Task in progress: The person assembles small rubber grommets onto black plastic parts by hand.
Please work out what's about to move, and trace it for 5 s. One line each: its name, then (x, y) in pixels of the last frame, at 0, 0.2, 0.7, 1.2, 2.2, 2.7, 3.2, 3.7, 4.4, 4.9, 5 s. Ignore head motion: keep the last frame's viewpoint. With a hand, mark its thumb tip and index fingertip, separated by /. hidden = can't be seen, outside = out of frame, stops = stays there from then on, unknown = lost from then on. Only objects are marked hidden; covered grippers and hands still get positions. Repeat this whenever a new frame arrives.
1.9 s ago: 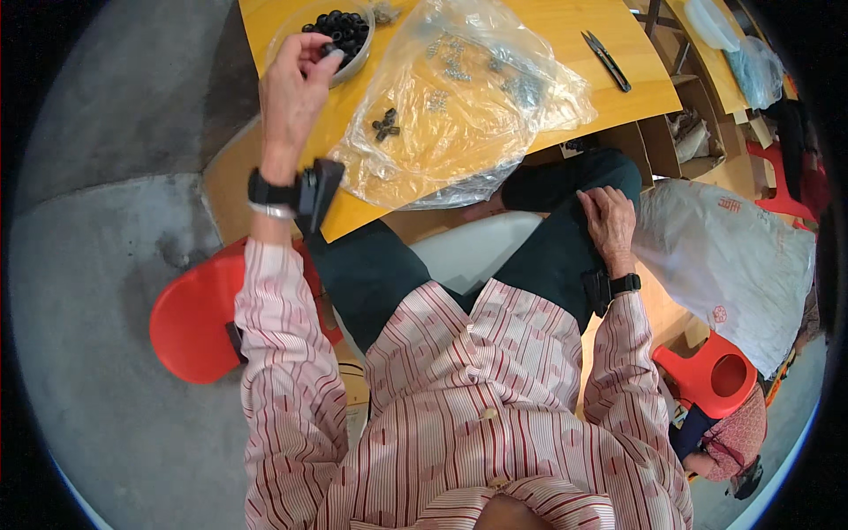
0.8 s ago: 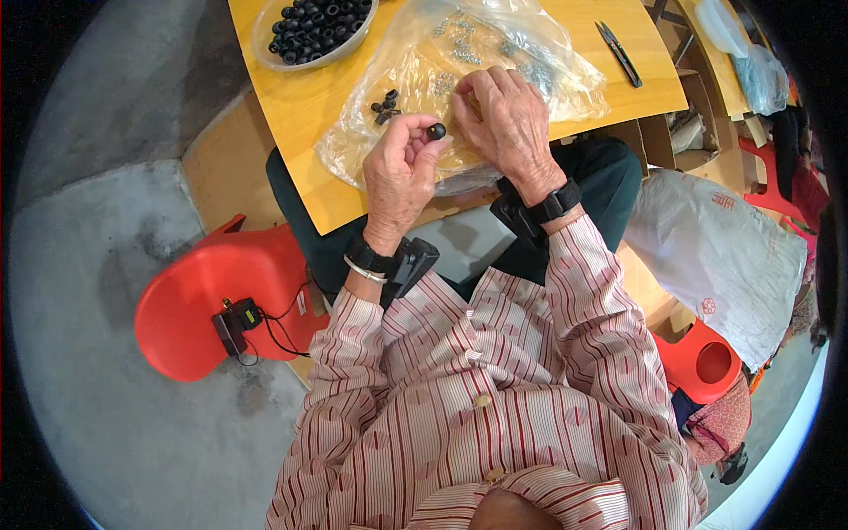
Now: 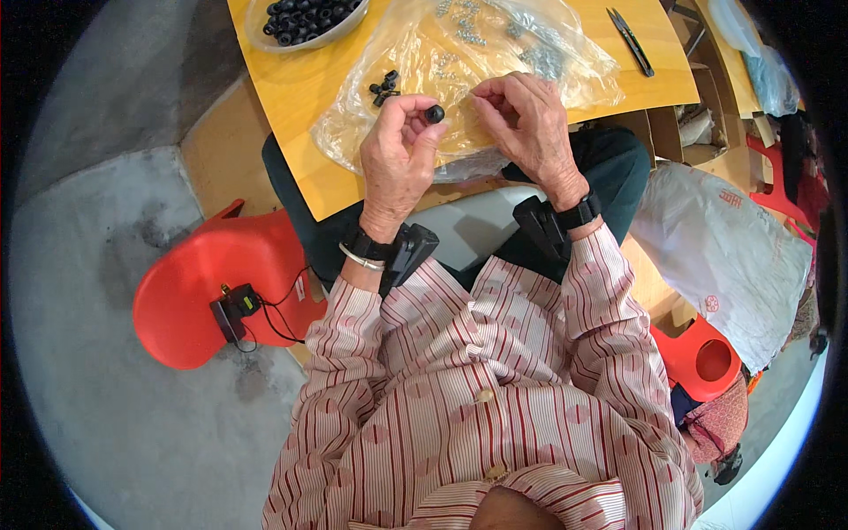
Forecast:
round black plastic barrel: (435, 114) (436, 114) (424, 109) (429, 116) (441, 124) (440, 120) (435, 168) (415, 154) (436, 144) (492, 181) (498, 185)
small black plastic plunger: (394, 92) (394, 92) (394, 92) (394, 92) (394, 92) (394, 92) (394, 92) (397, 98) (485, 144) (531, 174) (536, 179)
tiny metal spring: (469, 94) (471, 99) (468, 102) (469, 109) (450, 123) (446, 118) (441, 167) (419, 153) (437, 144) (496, 178) (501, 182)
left hand: (440, 125)/(429, 104) (442, 126)/(431, 105) (431, 122)/(426, 102) (435, 125)/(427, 105) (435, 132)/(442, 113) (443, 129)/(437, 114) (441, 177)/(435, 159) (424, 166)/(416, 145) (452, 159)/(436, 129) (502, 197)/(497, 164) (505, 203)/(502, 167)
right hand: (480, 107)/(486, 97) (480, 111)/(484, 102) (479, 113)/(484, 104) (480, 120)/(483, 110) (465, 131)/(469, 119) (471, 113)/(479, 103) (442, 110)/(443, 98) (407, 108)/(410, 87) (487, 152)/(483, 132) (532, 177)/(523, 156) (539, 180)/(529, 163)

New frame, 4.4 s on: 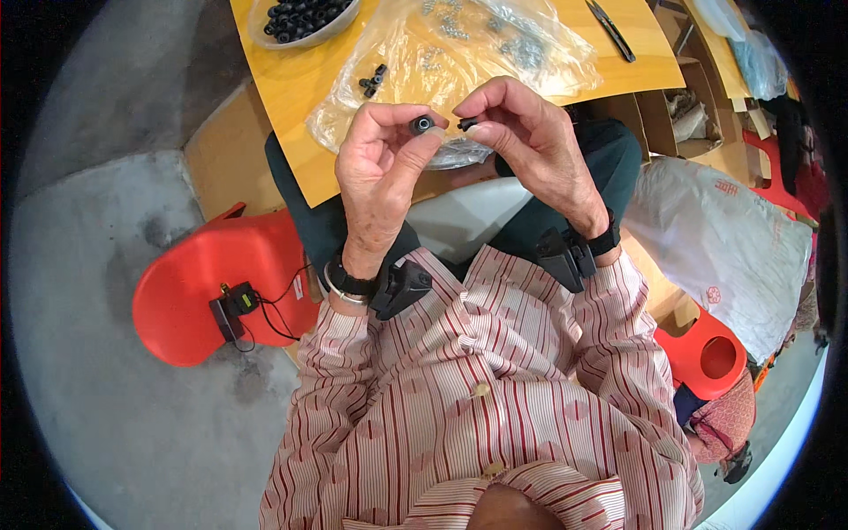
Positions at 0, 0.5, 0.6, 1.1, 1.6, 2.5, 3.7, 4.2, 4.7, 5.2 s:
round black plastic barrel: (421, 125) (475, 156) (481, 160) (491, 170) (494, 175) (503, 201) (497, 196) (500, 195) (491, 204) (488, 210)
small black plastic plunger: (468, 123) (513, 148) (519, 152) (516, 170) (515, 179) (524, 202) (509, 208) (508, 203) (491, 217) (490, 221)
tiny metal spring: (423, 125) (479, 153) (484, 157) hidden hidden hidden hidden hidden hidden hidden
left hand: (437, 138)/(422, 110) (486, 171)/(479, 139) (489, 177)/(484, 142) (496, 188)/(496, 156) (499, 189)/(498, 160) (507, 214)/(512, 180) (489, 200)/(493, 180) (496, 196)/(499, 179) (489, 196)/(500, 182) (489, 200)/(490, 189)
right hand: (470, 131)/(466, 113) (513, 149)/(503, 130) (519, 152)/(508, 135) (517, 167)/(510, 151) (514, 175)/(506, 160) (516, 204)/(513, 188) (501, 213)/(514, 203) (495, 205)/(515, 201) (483, 222)/(511, 195) (485, 225)/(509, 187)

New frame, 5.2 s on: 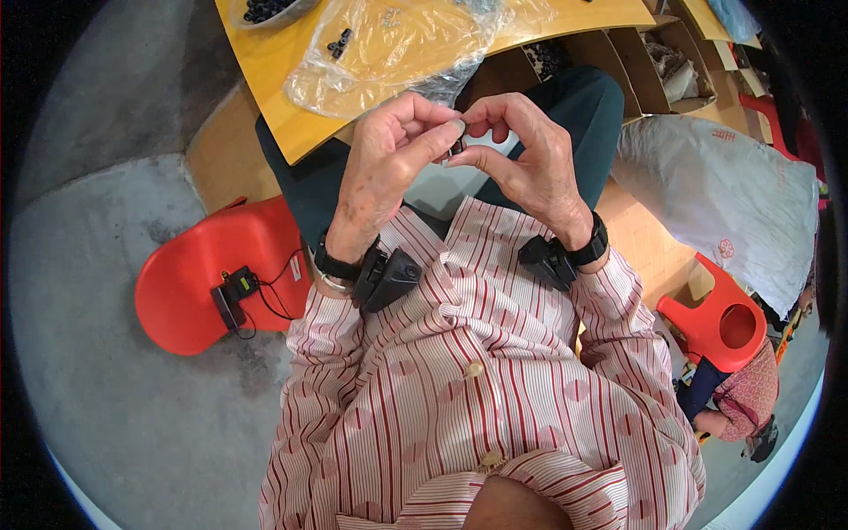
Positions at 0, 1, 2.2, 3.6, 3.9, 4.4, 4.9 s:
round black plastic barrel: (454, 142) (452, 170) (456, 153) (468, 160) (464, 148) (460, 140) (462, 140)
left hand: (452, 129)/(455, 123) (453, 161)/(454, 126) (454, 152)/(457, 137) (464, 156)/(466, 137) (460, 148)/(470, 129) (455, 142)/(458, 128) (454, 139)/(455, 128)
right hand: (454, 159)/(472, 115) (456, 186)/(465, 158) (461, 179)/(459, 139) (464, 185)/(477, 147) (461, 178)/(482, 144) (470, 165)/(487, 151) (466, 166)/(490, 157)

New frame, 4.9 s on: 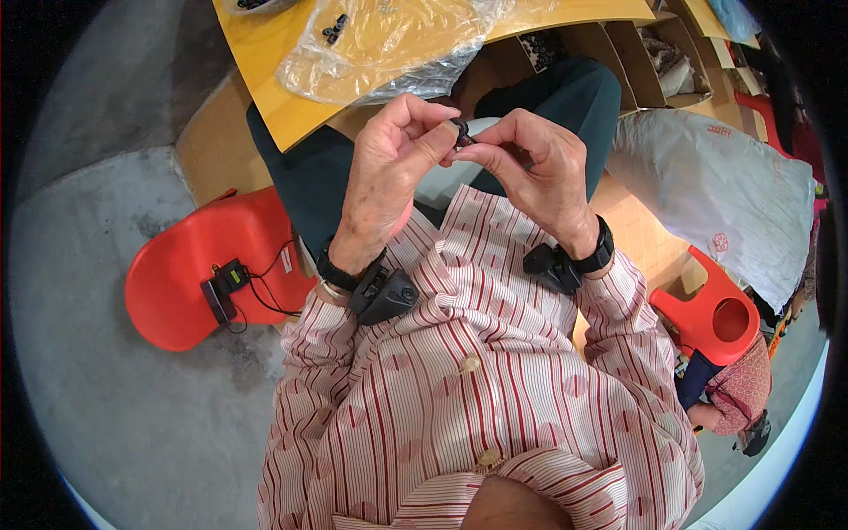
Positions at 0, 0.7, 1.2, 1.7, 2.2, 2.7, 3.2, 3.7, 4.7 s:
round black plastic barrel: (458, 130) (469, 135) (457, 146) (421, 173) (382, 191) (441, 210) (465, 200) (461, 181) (434, 202)
small black plastic plunger: (465, 140) (479, 149) (469, 163) (446, 182) (412, 193) (450, 211) hidden hidden hidden
left hand: (450, 129)/(452, 118) (472, 149)/(463, 124) (454, 155)/(453, 134) (413, 186)/(408, 147) (377, 203)/(379, 170) (438, 225)/(433, 192) (451, 185)/(462, 170) (450, 180)/(435, 141) (432, 192)/(431, 156)
right hand: (462, 157)/(487, 148) (475, 166)/(501, 153) (462, 183)/(495, 170) (434, 193)/(461, 189) (399, 195)/(429, 191) (439, 217)/(482, 198) (464, 217)/(467, 172) (467, 194)/(469, 166) (432, 216)/(435, 176)

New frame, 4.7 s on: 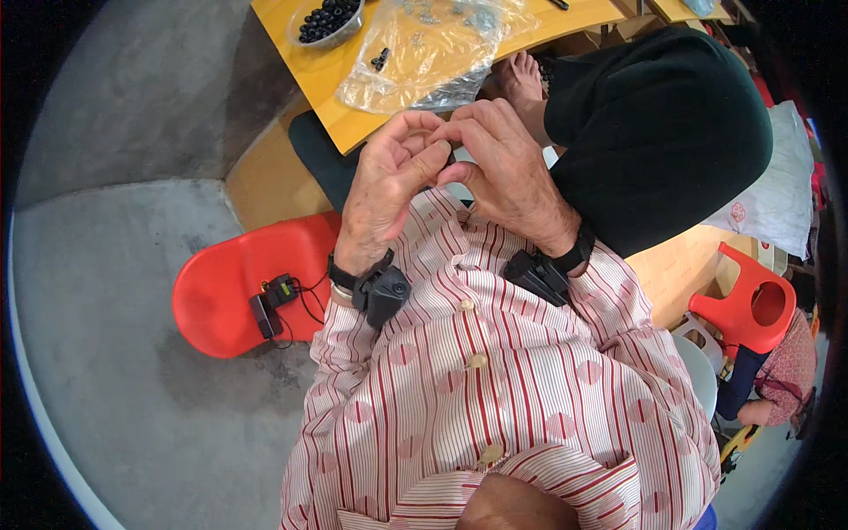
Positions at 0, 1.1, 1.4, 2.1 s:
round black plastic barrel: (448, 156) (422, 135) (400, 138) (386, 147)
small black plastic plunger: hidden (429, 147) (407, 148) (391, 157)
left hand: (444, 144)/(444, 127) (414, 132)/(415, 118) (393, 132)/(396, 123) (378, 144)/(382, 133)
right hand: (448, 171)/(446, 133) (450, 151)/(469, 138) (484, 183)/(502, 179) (483, 198)/(502, 185)

